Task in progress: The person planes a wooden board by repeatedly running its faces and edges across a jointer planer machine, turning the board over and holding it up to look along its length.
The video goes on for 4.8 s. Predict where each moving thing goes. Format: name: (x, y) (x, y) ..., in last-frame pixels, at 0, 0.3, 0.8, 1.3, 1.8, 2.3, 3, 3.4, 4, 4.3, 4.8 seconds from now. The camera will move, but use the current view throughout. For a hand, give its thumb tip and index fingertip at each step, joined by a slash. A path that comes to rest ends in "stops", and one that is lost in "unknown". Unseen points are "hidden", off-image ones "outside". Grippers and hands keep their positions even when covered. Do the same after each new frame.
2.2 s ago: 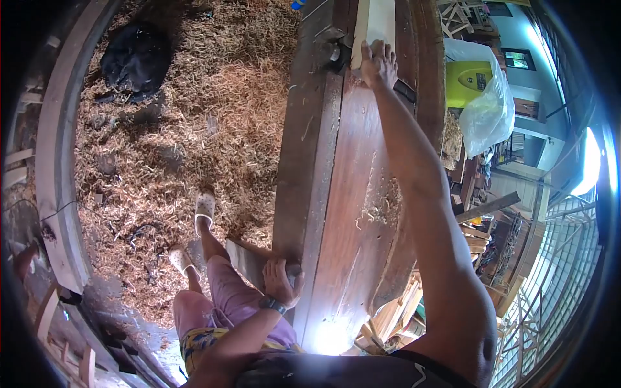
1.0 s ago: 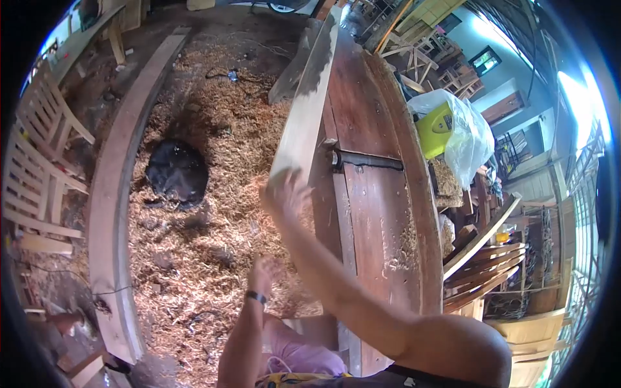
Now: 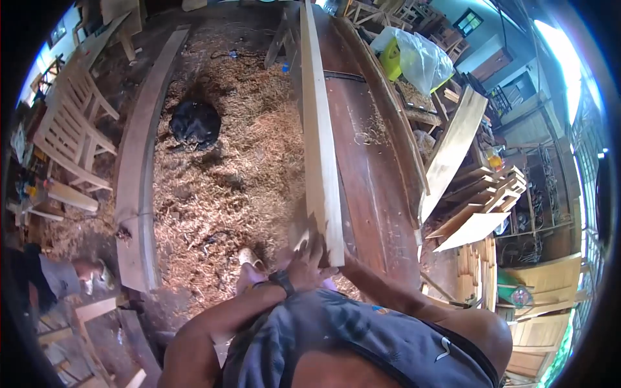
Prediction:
long wooden board: (318, 145) (347, 177) (390, 232) (416, 307) outside outside outside outside outside outside outside
left hand: (336, 269)/(322, 238) (358, 289)/(350, 258) (385, 324)/(376, 316) (392, 376)/(389, 353) outside outside outside outside outside outside outside
right hand: (328, 230)/(311, 236) (352, 279)/(337, 281) (379, 335)/(368, 328) (380, 370)/(378, 356) outside/(432, 387) outside outside outside outside outside outside

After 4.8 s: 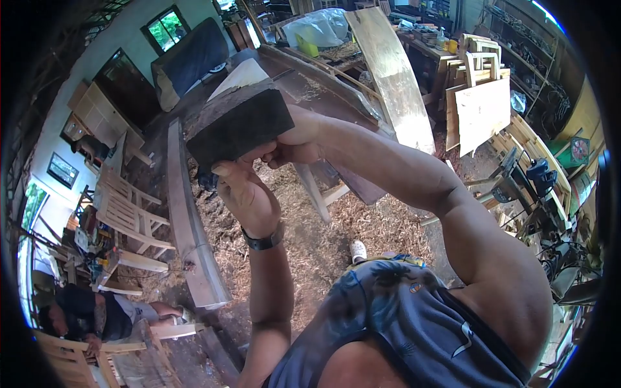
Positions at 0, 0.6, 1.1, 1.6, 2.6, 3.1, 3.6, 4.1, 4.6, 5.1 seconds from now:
long wooden board: (239, 92) (259, 116) (296, 160) (329, 155) (369, 147) (358, 143) (318, 155) (264, 193) (263, 177) (267, 160)
left hand: (213, 171)/(254, 141) (263, 205)/(268, 191) (283, 232)/(316, 228) (367, 219)/(370, 222) (400, 212)/(418, 208) (396, 216)/(411, 215) (341, 210)/(349, 213) (277, 286)/(283, 280) (301, 322)/(285, 311) (297, 311)/(274, 304)
right hand: (241, 125)/(236, 137) (263, 172)/(260, 167) (325, 229)/(319, 207) (388, 176)/(351, 195) (411, 212)/(404, 209) (407, 218)/(399, 212) (367, 250)/(357, 236) (308, 229)/(307, 242) (272, 153)/(267, 168) (271, 143)/(264, 154)

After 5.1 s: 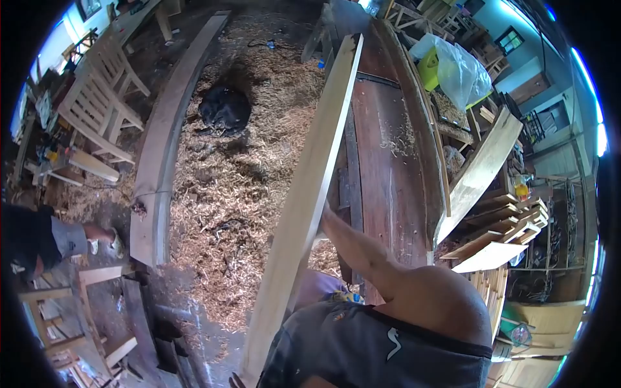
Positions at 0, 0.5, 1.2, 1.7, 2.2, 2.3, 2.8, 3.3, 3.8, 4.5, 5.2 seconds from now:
long wooden board: (303, 204) (319, 189) (389, 252) (365, 295) (341, 301) (337, 299) (329, 263) (320, 221) (344, 242) (380, 295) (375, 278)
left hand: (252, 378)/(229, 357) (220, 340)/(211, 332) (252, 263)/(242, 272) (252, 242)/(238, 242) (262, 228)/(245, 217) (275, 223)/(257, 224) (313, 224)/(294, 226) (354, 231)/(340, 225) (373, 254)/(362, 244) (399, 295)/(395, 278) (399, 250)/(389, 229)
right hand: (321, 182)/(302, 185) (308, 227)/(289, 229) (369, 251)/(354, 239) (364, 291)/(358, 280) (354, 306)/(356, 296) (356, 309)/(359, 298) (374, 315)/(386, 324) (382, 329)/(392, 320) (379, 347)/(393, 340) (376, 381)/(385, 375) (370, 357)/(365, 358)

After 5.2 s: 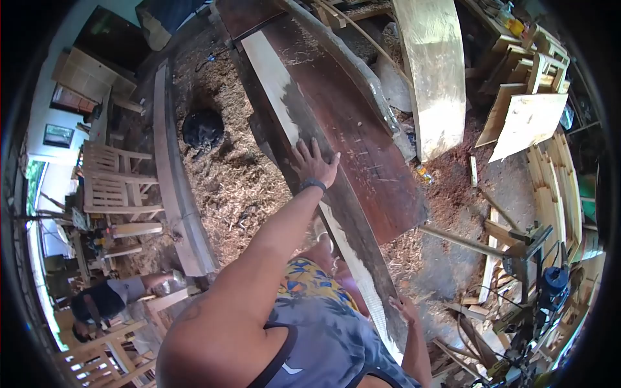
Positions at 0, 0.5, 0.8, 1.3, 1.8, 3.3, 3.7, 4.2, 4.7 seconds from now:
long wooden board: (335, 199) (330, 194) (336, 203) (325, 185) (310, 156) (301, 114) (297, 110) (297, 110) (291, 89)
left hand: (338, 155)/(311, 139) (327, 135)/(302, 119) (339, 166)/(316, 145) (328, 143)/(308, 123) (310, 109)/(293, 93) (287, 69)/(273, 61) (317, 123)/(302, 107) (312, 113)/(298, 97) (292, 72)/(281, 62)
right hand: (390, 300)/(390, 301) (409, 336)/(403, 341) (408, 335)/(404, 344) (406, 322)/(399, 332) (398, 296)/(390, 314) (408, 290)/(409, 300) (415, 290)/(410, 296) (414, 290)/(402, 296) (396, 255)/(385, 273)

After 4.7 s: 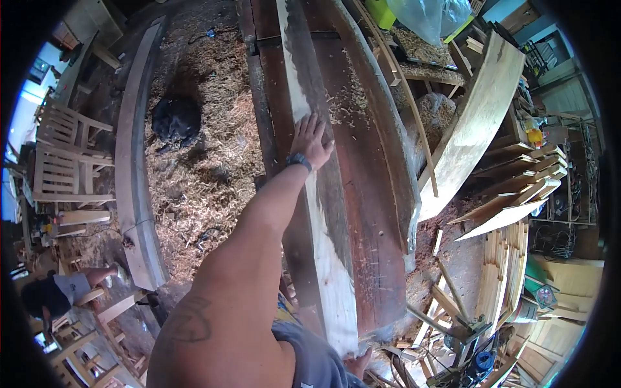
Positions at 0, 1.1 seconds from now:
long wooden board: (320, 160) (304, 93)
left hand: (331, 141)/(322, 118) (282, 124)/(269, 108)
right hand: (374, 346)/(357, 349) (308, 253)/(334, 230)

